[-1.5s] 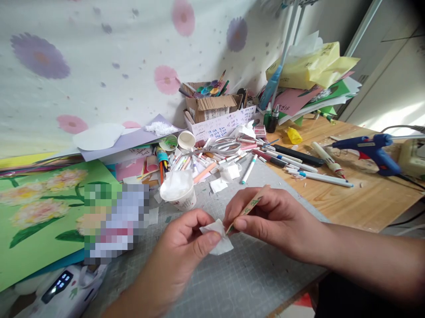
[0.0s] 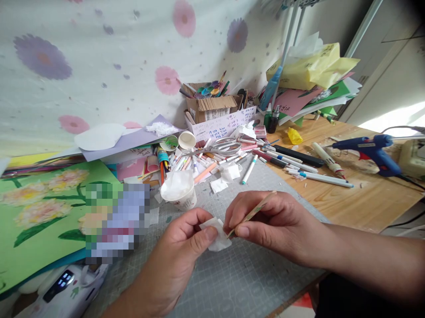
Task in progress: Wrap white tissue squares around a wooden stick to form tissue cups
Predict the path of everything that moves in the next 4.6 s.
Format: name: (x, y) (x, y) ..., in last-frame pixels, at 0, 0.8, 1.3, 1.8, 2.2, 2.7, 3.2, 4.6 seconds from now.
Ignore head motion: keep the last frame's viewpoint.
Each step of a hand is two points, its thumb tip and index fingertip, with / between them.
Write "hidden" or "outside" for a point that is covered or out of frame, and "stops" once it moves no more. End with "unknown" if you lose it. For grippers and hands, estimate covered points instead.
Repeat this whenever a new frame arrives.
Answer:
flat wooden stick with green print: (252, 213) (243, 216) (256, 198) (261, 191) (246, 210) (250, 208) stops
white tissue square: (217, 235) (219, 230) (230, 222) (239, 205) (226, 236) (223, 235) (224, 234) (226, 236)
thin white tissue square: hidden hidden (220, 231) (212, 207) stops
left hand: (219, 224)/(219, 230) (220, 234)/(217, 249) (214, 235)/(210, 250) (200, 215)/(201, 224) (225, 235)/(218, 216) (220, 229)/(213, 228) (222, 234)/(214, 234) (224, 238)/(216, 241)
right hand: (234, 232)/(236, 239) (226, 232)/(229, 236) (243, 208)/(248, 214) (249, 197)/(252, 199) (232, 224)/(236, 229) (237, 219)/(233, 224) stops

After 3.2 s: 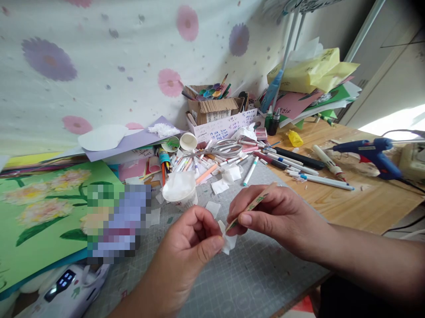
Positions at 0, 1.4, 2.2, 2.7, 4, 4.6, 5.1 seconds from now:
right hand: (236, 220)/(233, 224) (238, 221)/(235, 225) (238, 222)/(235, 225) (237, 222)/(233, 225) (238, 224)/(236, 229) (239, 232)/(238, 238) (239, 228)/(235, 235)

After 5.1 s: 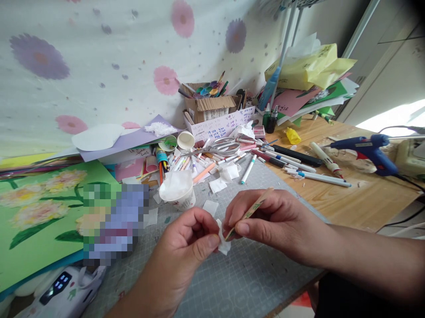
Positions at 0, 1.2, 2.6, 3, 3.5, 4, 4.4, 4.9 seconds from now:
flat wooden stick with green print: (250, 214) (270, 180) (254, 214) stops
white tissue square: (222, 237) (242, 207) (212, 244) stops
left hand: (222, 232)/(218, 236) (203, 216)/(202, 227) (224, 243)/(223, 251) stops
right hand: (235, 228)/(231, 235) (259, 187)/(259, 191) (240, 233)/(241, 237) (239, 236)/(240, 241) (240, 238)/(241, 243) (240, 237)/(241, 243) (239, 239)/(240, 244) (240, 237)/(240, 240)

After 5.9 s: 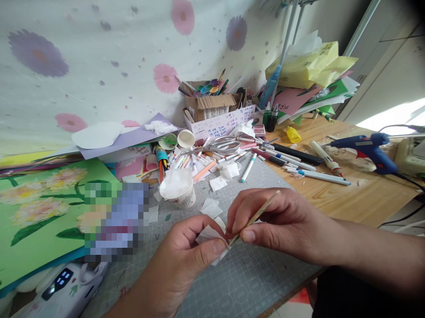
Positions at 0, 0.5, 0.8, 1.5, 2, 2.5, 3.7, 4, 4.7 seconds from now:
flat wooden stick with green print: (256, 216) (256, 215) (256, 215) (254, 216) (253, 218) (252, 217) (239, 211) (238, 199) (241, 182)
white tissue square: (214, 239) (214, 240) (214, 240) (215, 241) (213, 240) (212, 239) (217, 233) (219, 224) (224, 200)
thin white tissue square: hidden hidden hidden hidden hidden hidden hidden (214, 228) (200, 213)
left hand: (225, 243)/(223, 249) (225, 240)/(222, 246) (226, 241)/(223, 247) (228, 242)/(224, 245) (225, 239)/(223, 243) (225, 238)/(221, 246) (220, 234)/(217, 243) (210, 222)/(211, 236) (187, 214)/(188, 227)
right hand: (239, 239)/(237, 240) (239, 236)/(239, 239) (241, 237)/(241, 240) (238, 236)/(238, 239) (237, 239)/(237, 242) (236, 238)/(238, 241) (224, 224)/(228, 230) (223, 211)/(229, 214) (230, 191)/(232, 195)

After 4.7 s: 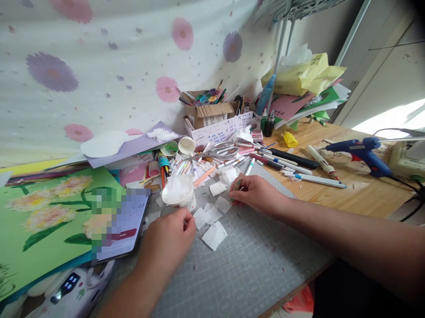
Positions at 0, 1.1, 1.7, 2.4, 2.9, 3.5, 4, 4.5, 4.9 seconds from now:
flat wooden stick with green print: (240, 186) (253, 217) (243, 211) (251, 216) (250, 221) (250, 224) (250, 220) (246, 226) (244, 220)
white tissue square: hidden (221, 231) (218, 235) (221, 247) (224, 255) (223, 255) (222, 242) (220, 232) (221, 235)
left hand: (189, 218)/(190, 231) (214, 231)/(218, 238) (219, 236)/(217, 239) (225, 242)/(223, 249) (226, 249)/(226, 252) (226, 249)/(224, 250) (217, 236)/(211, 231) (224, 237)/(223, 252) (221, 238)/(219, 251)
right hand: (230, 195)/(231, 199) (241, 229)/(244, 234) (231, 223)/(232, 227) (237, 235)/(237, 237) (234, 242)/(232, 242) (234, 245)/(230, 244) (235, 237)/(234, 242) (230, 242)/(227, 245) (230, 234)/(228, 238)

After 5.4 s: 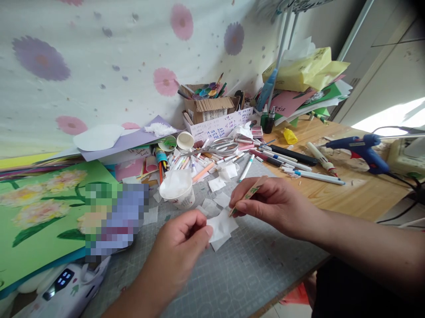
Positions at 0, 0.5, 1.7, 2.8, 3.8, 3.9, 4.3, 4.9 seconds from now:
flat wooden stick with green print: (247, 196) (243, 186) (248, 211) (257, 218) (257, 218) (256, 218) (254, 220) (249, 219)
white tissue square: (218, 227) (202, 228) (214, 238) (216, 244) (218, 245) (219, 244) (218, 242) (212, 232)
thin white tissue square: (228, 221) (229, 206) (222, 202) stops
left hand: (213, 225)/(207, 242) (203, 222)/(200, 234) (219, 238)/(211, 228) (218, 238)/(223, 246) (220, 231)/(224, 243) (220, 231)/(226, 242) (225, 230)/(223, 245) (217, 224)/(216, 242)
right hand: (233, 206)/(235, 209) (233, 194)/(233, 199) (236, 223)/(235, 227) (241, 237)/(240, 239) (238, 237)/(236, 239) (237, 238)/(235, 241) (234, 237)/(233, 242) (231, 235)/(230, 241)

